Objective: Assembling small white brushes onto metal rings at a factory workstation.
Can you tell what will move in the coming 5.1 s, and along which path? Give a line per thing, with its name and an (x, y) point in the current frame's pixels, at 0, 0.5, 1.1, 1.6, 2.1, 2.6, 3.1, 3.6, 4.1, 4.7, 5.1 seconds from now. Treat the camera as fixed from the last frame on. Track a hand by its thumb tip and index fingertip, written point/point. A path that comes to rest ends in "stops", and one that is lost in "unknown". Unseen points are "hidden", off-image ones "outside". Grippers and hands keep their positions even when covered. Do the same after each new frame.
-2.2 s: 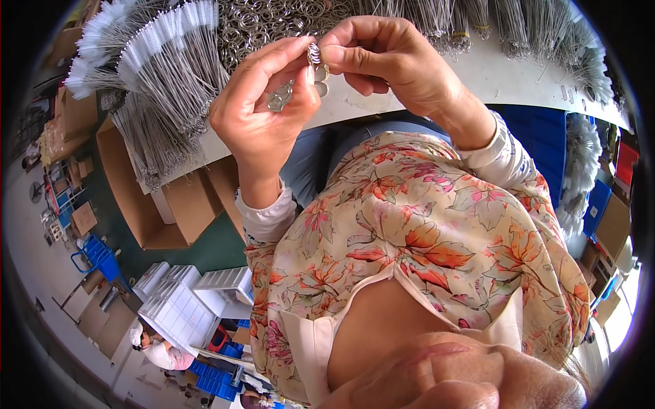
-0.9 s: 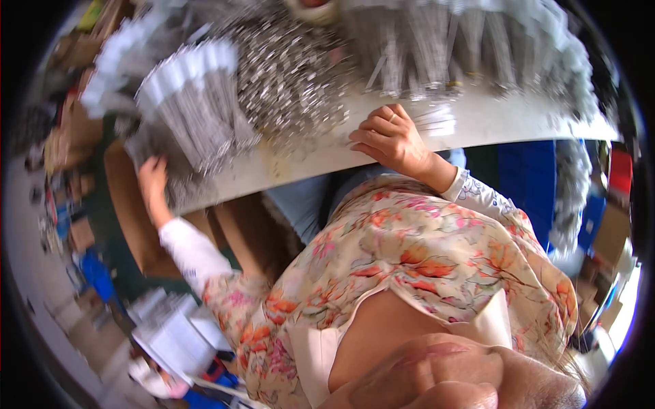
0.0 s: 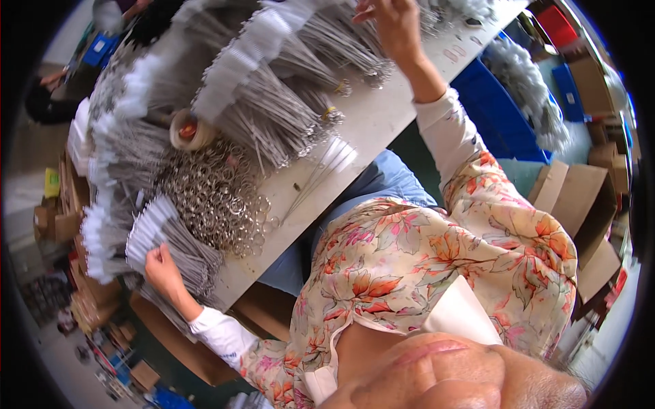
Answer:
metal ring with white brushes: (320, 176) (320, 176) (320, 176) (320, 176) hidden hidden hidden (312, 179) (251, 229) (216, 222) (206, 220)
bunch of white wire brushes: hidden hidden hidden outside (235, 240) (265, 192) (334, 173) (333, 170) (270, 218) (238, 225) (220, 220)
left hand: (164, 243)/(162, 251) (160, 252)/(158, 254) (138, 259)/(135, 248) (187, 242)/(194, 226) (232, 192)/(228, 192) (273, 222)/(178, 191) (291, 216)/(280, 211) (275, 220)/(272, 226) (243, 235)/(238, 224) (213, 232)/(196, 218) (179, 216)/(176, 199)
right hand: outside (399, 25)/(404, 23) outside outside (244, 153)/(230, 162) (262, 186)/(260, 188) (329, 176)/(328, 175) (307, 208)/(305, 203) (269, 220)/(271, 217) (218, 222)/(222, 220) (197, 208)/(199, 208)

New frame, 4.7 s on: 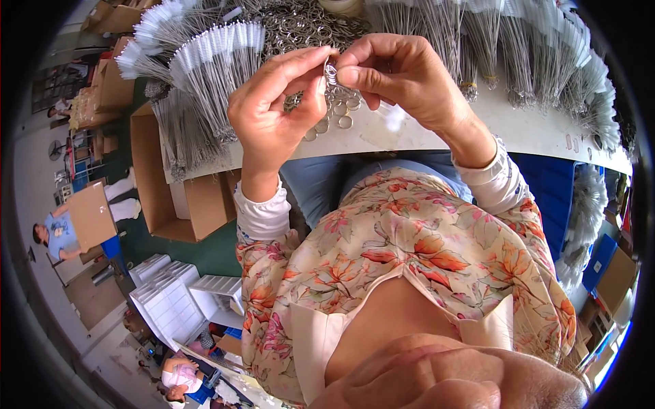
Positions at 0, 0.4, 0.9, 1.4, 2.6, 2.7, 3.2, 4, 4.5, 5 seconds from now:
metal ring with white brushes: (327, 74) (324, 62) (324, 41) (315, 48) (296, 114) (297, 131) (263, 171) (325, 141) (332, 142) (337, 141)
bunch of white wire brushes: (356, 92) (340, 73) (327, 47) (317, 53) (280, 129) (283, 144) (259, 174) (320, 144) (328, 145) (333, 144)
left hand: (318, 78)/(320, 50) (303, 34)/(309, 21) (301, 7)/(302, 15) (282, 14)/(296, 19) (321, 102)/(313, 74) (339, 136)/(321, 101) (282, 153)/(278, 140) (330, 144)/(329, 134) (338, 147)/(335, 137) (343, 147)/(337, 135)
right hand: (343, 71)/(341, 75) (333, 42)/(327, 45) (327, 9)/(326, 15) (328, 19)/(324, 23) (328, 88)/(334, 90) (340, 96)/(354, 108) (341, 163)/(333, 160) (338, 115)/(337, 110) stops

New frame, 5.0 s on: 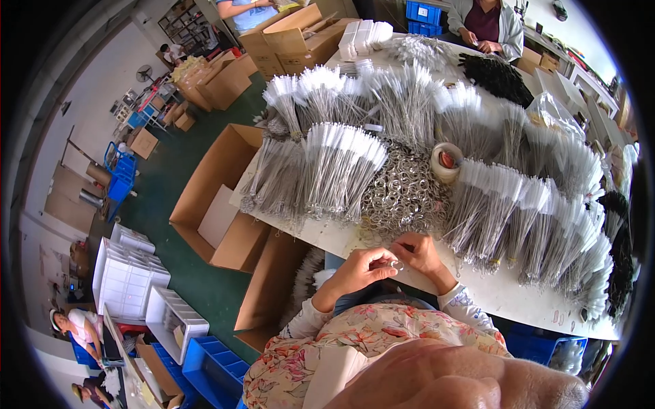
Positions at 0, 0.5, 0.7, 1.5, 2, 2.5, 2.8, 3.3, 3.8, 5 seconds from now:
metal ring with white brushes: (389, 266) (319, 254) (284, 277) hidden hidden hidden hidden hidden hidden hidden
bunch of white wire brushes: (389, 266) (319, 254) (284, 277) hidden hidden hidden hidden hidden hidden hidden
bunch of white wire brushes: hidden hidden hidden hidden hidden hidden (341, 66) (366, 101) (350, 29) (398, 223)
left hand: (395, 271)/(394, 262) (326, 257)/(323, 258) (301, 265)/(297, 266) (301, 330)/(303, 331) (332, 109)/(334, 105) (348, 103)/(342, 97) (345, 78)/(339, 79) (372, 98)/(366, 102) (364, 41)/(367, 42) (392, 238)/(407, 244)
right hand: (397, 247)/(398, 244) (404, 246)/(404, 244) (411, 241)/(410, 240) (415, 242)/(414, 243) (427, 240)/(430, 237) (487, 123)/(488, 122) (468, 118)/(473, 118) (546, 101)/(547, 100) (568, 146)/(571, 146) (527, 115)/(529, 114)

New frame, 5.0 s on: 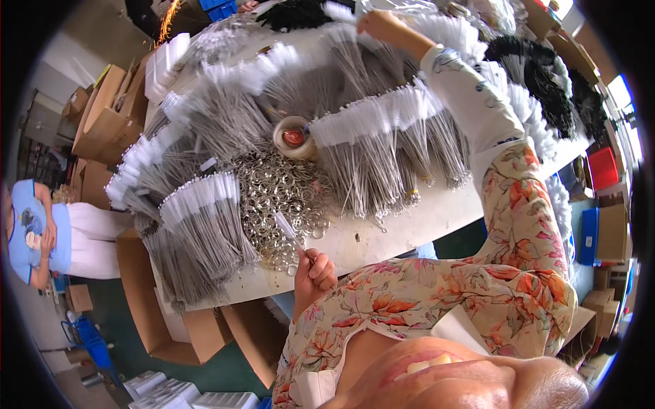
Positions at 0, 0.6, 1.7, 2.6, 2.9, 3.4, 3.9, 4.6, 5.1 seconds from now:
bunch of white wire brushes: (293, 237) (296, 246) (338, 245) (427, 200) (419, 236) (365, 242) (356, 257) (375, 237) (330, 261)
metal ring: hidden hidden hidden hidden hidden (319, 246) (317, 255) (321, 269) (321, 267)
left hand: (299, 253)/(314, 253) (303, 262)/(318, 264) (342, 230)/(332, 218) (322, 242)/(321, 238) (310, 245)/(310, 240) (310, 244)/(314, 247) (309, 251)/(309, 238) (323, 273)/(321, 253) (317, 267)/(313, 251)
right hand: (360, 28)/(362, 25) (365, 50)/(371, 43) (333, 194)/(320, 201) (390, 221)/(386, 220) (379, 245)/(378, 245) (347, 242)/(341, 238) (328, 270)/(324, 266) (342, 276)/(335, 271) (331, 264)/(325, 262)

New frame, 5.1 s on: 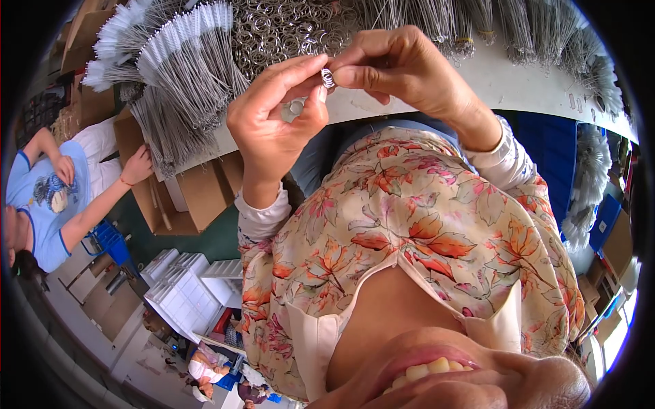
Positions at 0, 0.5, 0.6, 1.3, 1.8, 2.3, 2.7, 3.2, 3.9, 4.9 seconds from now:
bunch of white wire brushes: (343, 79) (341, 81) (339, 77) (407, 81) (395, 83) (395, 83) (395, 83) (395, 83) (395, 83) hidden
metal ring: (325, 79) (328, 80) (328, 77) (335, 99) (332, 99) (330, 100) (328, 100) (328, 100) (328, 100) hidden
left hand: (320, 85)/(315, 56) (320, 89)/(318, 60) (318, 86)/(316, 57) (211, 58)/(203, 53) (196, 58)/(190, 64) (158, 121)/(158, 133) (171, 117)/(164, 123) (168, 120)/(167, 125) (164, 133)/(164, 135) (361, 9)/outside
right hand: (342, 75)/(333, 76) (344, 81)/(339, 86) (341, 78)/(335, 80) (352, 101)/(347, 98) outside outside outside (540, 5)/(542, 5) unknown

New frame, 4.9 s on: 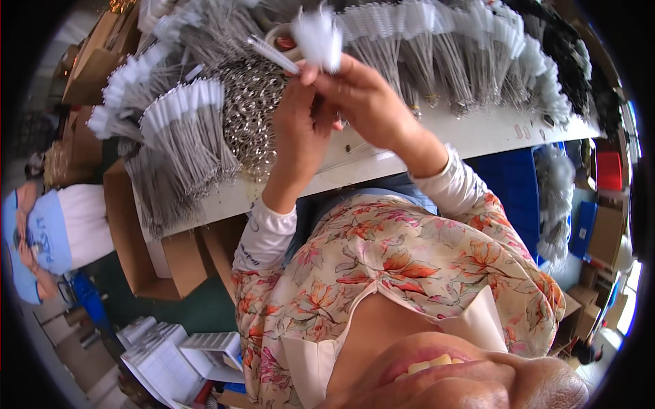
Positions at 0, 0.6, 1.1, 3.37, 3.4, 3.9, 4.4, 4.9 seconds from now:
bunch of white wire brushes: hidden hidden (325, 154) (301, 137) (302, 137) (303, 134) (291, 136) (224, 218)
metal ring: hidden hidden (329, 152) (292, 132) (293, 132) (294, 126) (281, 99) (206, 202)
bunch of white wire brushes: (319, 61) (359, 114) (340, 150) (321, 139) (321, 138) (317, 140) (296, 145) (211, 240)
left hand: (329, 95)/(328, 86) (343, 143)/(351, 118) (336, 152)/(326, 138) (291, 126)/(294, 117) (285, 124)/(293, 118) (282, 127)/(294, 118) (264, 105)/(279, 98) (181, 225)/(190, 219)
right hand: (314, 86)/(303, 89) (359, 74)/(341, 81) (340, 148)/(336, 156) (322, 132)/(318, 131) (322, 133)/(318, 132) (321, 132)/(314, 130) (303, 126)/(300, 116) (301, 175)/(298, 170)

